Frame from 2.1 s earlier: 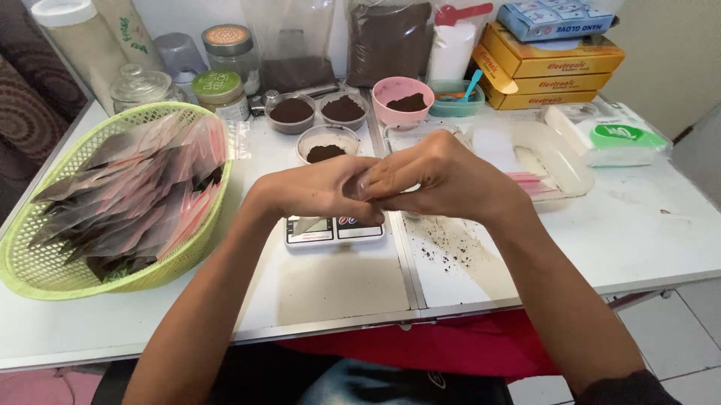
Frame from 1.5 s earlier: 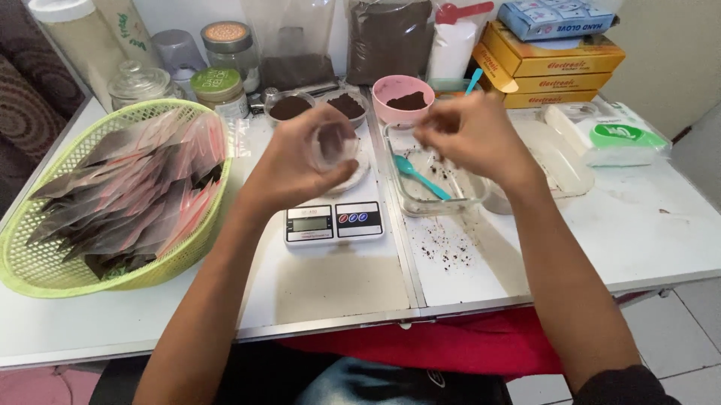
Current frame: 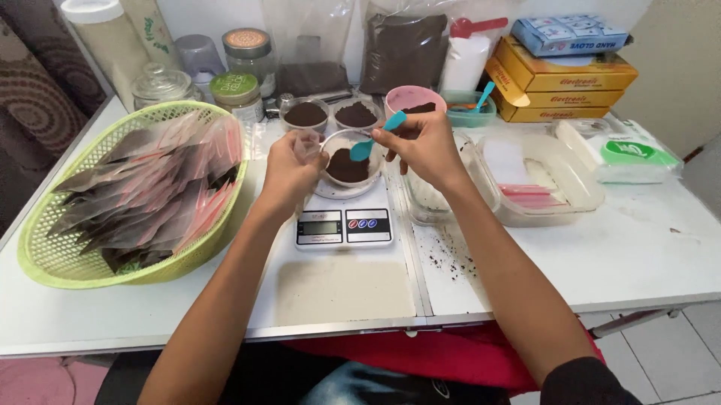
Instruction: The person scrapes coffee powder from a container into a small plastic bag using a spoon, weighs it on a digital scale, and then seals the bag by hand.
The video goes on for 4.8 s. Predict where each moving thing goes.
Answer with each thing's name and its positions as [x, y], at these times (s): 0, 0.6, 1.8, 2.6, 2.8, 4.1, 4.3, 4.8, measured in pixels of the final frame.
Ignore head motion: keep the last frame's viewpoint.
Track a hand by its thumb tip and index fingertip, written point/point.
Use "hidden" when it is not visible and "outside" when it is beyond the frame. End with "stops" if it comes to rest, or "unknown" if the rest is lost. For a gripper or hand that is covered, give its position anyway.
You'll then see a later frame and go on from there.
small clear zip bag: [306, 153] [305, 151] [301, 154] [313, 147] [314, 148] [324, 157] [318, 151] [307, 147]
teal plastic spoon: [377, 136] [369, 132] [374, 153] [384, 137] [384, 135] [348, 153] [366, 129] [363, 145]
left hand: [323, 154]/[319, 136] [326, 148]/[321, 138] [326, 151]/[322, 146] [328, 153]/[316, 128] [330, 157]/[320, 136] [347, 167]/[333, 143] [334, 156]/[323, 142] [320, 153]/[317, 138]
right hand: [375, 136]/[375, 133] [374, 137]/[368, 131] [374, 151]/[368, 153] [392, 132]/[387, 136] [393, 130]/[387, 134] [345, 159]/[335, 148] [379, 119]/[366, 120] [371, 150]/[363, 140]

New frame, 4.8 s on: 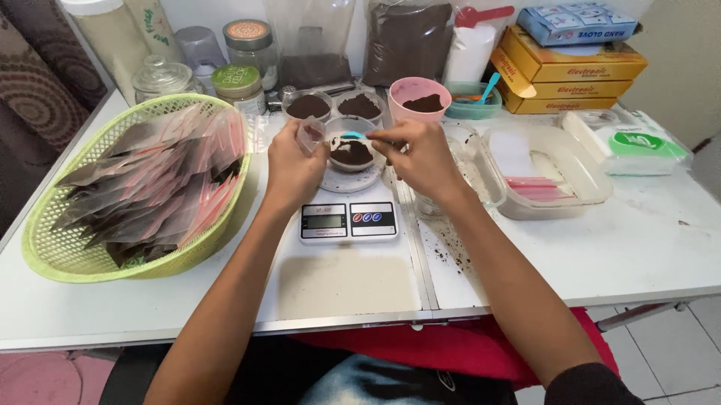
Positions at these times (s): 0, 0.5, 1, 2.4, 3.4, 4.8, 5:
teal plastic spoon: [367, 137] [361, 142] [360, 132] [380, 145] [380, 139] [380, 121] [382, 133]
right hand: [376, 143]/[368, 133] [365, 151]/[359, 145] [365, 143]/[360, 138] [379, 141]/[375, 141] [388, 133]/[384, 138] [391, 115]/[383, 111] [388, 128]/[381, 124]

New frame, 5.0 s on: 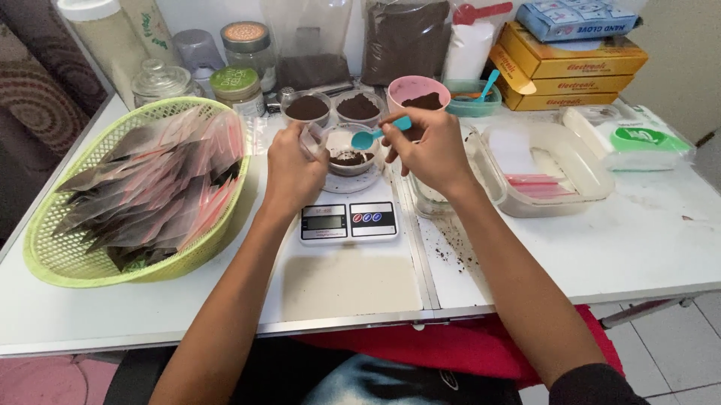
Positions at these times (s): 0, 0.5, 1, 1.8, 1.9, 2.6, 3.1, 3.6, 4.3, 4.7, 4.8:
teal plastic spoon: [380, 133] [361, 153] [365, 132] [374, 143] [376, 141] [381, 134] [385, 122] [373, 129] [373, 124] [354, 157] [355, 157]
clear round plastic cup: [350, 152] [352, 145] [351, 136] [343, 142] [343, 142] [344, 144] stops
left hand: [324, 152]/[315, 136] [329, 147]/[326, 134] [325, 147]/[323, 127] [321, 144]/[317, 138] [322, 146]/[316, 139] [328, 150]/[316, 140] [334, 152]/[321, 141] [338, 153]/[325, 140] [325, 152]/[314, 139] stops
right hand: [386, 128]/[379, 124] [367, 156]/[362, 147] [374, 136]/[367, 132] [386, 140]/[374, 141] [387, 138]/[377, 136] [393, 128]/[383, 126] [400, 115]/[390, 114] [384, 119]/[377, 119] [384, 114]/[376, 120] [361, 157]/[354, 151] [362, 156]/[355, 150]

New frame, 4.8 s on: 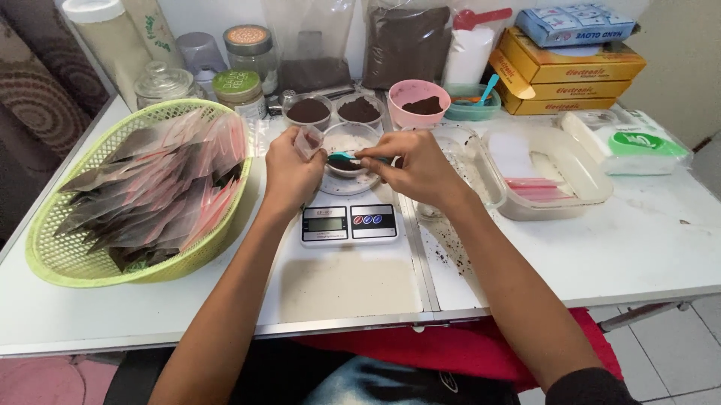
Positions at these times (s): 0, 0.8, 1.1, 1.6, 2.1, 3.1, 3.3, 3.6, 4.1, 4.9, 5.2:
small clear zip bag: [306, 145] [307, 146] [305, 144] [307, 142] [305, 139] [302, 139] [308, 138] [313, 143] [315, 144] stops
teal plastic spoon: [356, 160] [351, 144] [353, 135] [363, 129] [360, 150] [367, 141] [370, 139] [372, 137] [364, 136] [358, 146] [326, 149]
clear round plastic cup: [349, 150] [348, 138] [344, 129] [344, 126] [340, 123] [347, 149] stops
left hand: [322, 153]/[317, 141] [323, 144]/[322, 139] [321, 140]/[319, 136] [317, 143]/[319, 131] [310, 147]/[318, 132] [320, 143]/[314, 135] [324, 144]/[315, 133] [327, 149]/[312, 135] [331, 153]/[313, 137] [343, 158]/[324, 141] [339, 154]/[321, 141]
right hand: [363, 158]/[356, 153] [362, 152]/[354, 148] [364, 146]/[357, 141] [369, 142]/[365, 139] [362, 150]/[355, 153] [379, 138]/[376, 138] [385, 137]/[380, 136] [388, 134]/[382, 134] [384, 132]/[378, 129] [366, 141]/[360, 137] [333, 150]/[327, 143]

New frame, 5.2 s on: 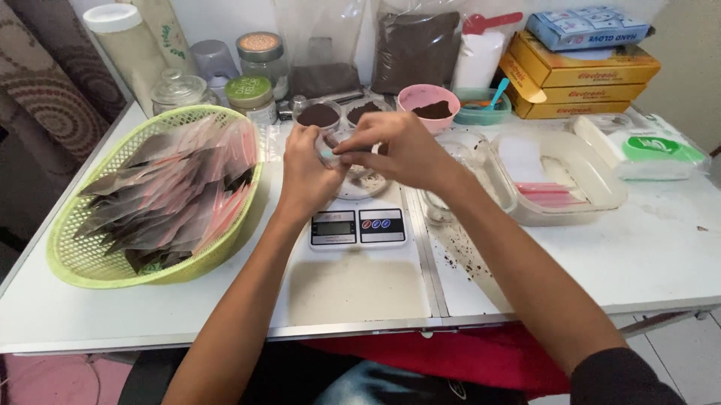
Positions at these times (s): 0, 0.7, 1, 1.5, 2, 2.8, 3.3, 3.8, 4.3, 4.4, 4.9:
small clear zip bag: [329, 152] [318, 149] [316, 150] [313, 146] [313, 145] [320, 145] [321, 146] [322, 148] [367, 158] [385, 152] [425, 151]
teal plastic spoon: [336, 154] [371, 146] [366, 135] [362, 156] [375, 138] [405, 132] [509, 190] [469, 202] stops
clear round plastic cup: [359, 166] [361, 156] [359, 147] [357, 139] [352, 132] [354, 126] [364, 129] [364, 131] [422, 122] [451, 126] [497, 157]
left hand: [349, 159]/[331, 146] [331, 158]/[326, 148] [332, 146]/[328, 137] [331, 140]/[326, 136] [334, 139]/[327, 134] [336, 145]/[333, 137] [343, 145]/[334, 138] [345, 146]/[338, 139] [390, 134]/[382, 130] [414, 135]/[407, 127] [460, 148]/[454, 135]
right hand: [343, 155]/[337, 148] [382, 151]/[377, 144] [382, 145]/[377, 141] [377, 163]/[371, 162] [388, 154]/[386, 155] [405, 134]/[406, 130] [518, 186]/[517, 192] [518, 186]/[517, 188] [503, 162]/[506, 122] [494, 165]/[500, 96] [502, 206]/[471, 116]

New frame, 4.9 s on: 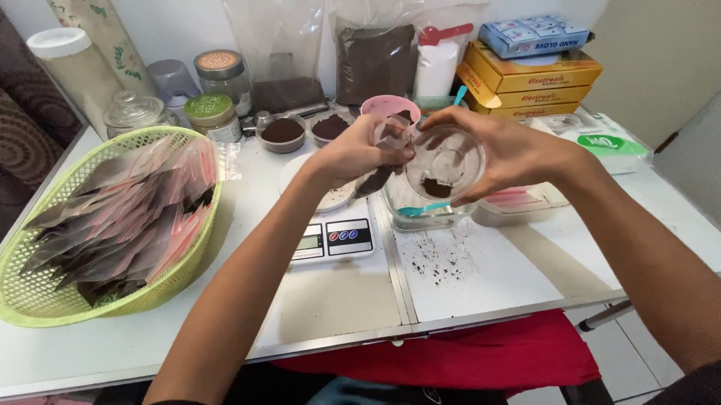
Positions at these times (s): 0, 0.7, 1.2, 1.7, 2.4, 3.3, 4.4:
small clear zip bag: [383, 160] [410, 140] [404, 136] [407, 133] [262, 122] [325, 121] [346, 122]
clear round plastic cup: [445, 163] [425, 114] [405, 107] [403, 107] [325, 157] [309, 174] [309, 174]
left hand: [416, 156]/[410, 143] [426, 145]/[410, 136] [420, 145]/[406, 138] [420, 141]/[413, 143] [272, 92]/[263, 99] [339, 95]/[325, 84] [369, 78]/[361, 73]
right hand: [456, 210]/[421, 125] [445, 153]/[414, 83] [440, 131]/[402, 86] [432, 108]/[400, 89] [312, 179]/[338, 111] [340, 83]/[345, 83] [352, 70]/[360, 77]

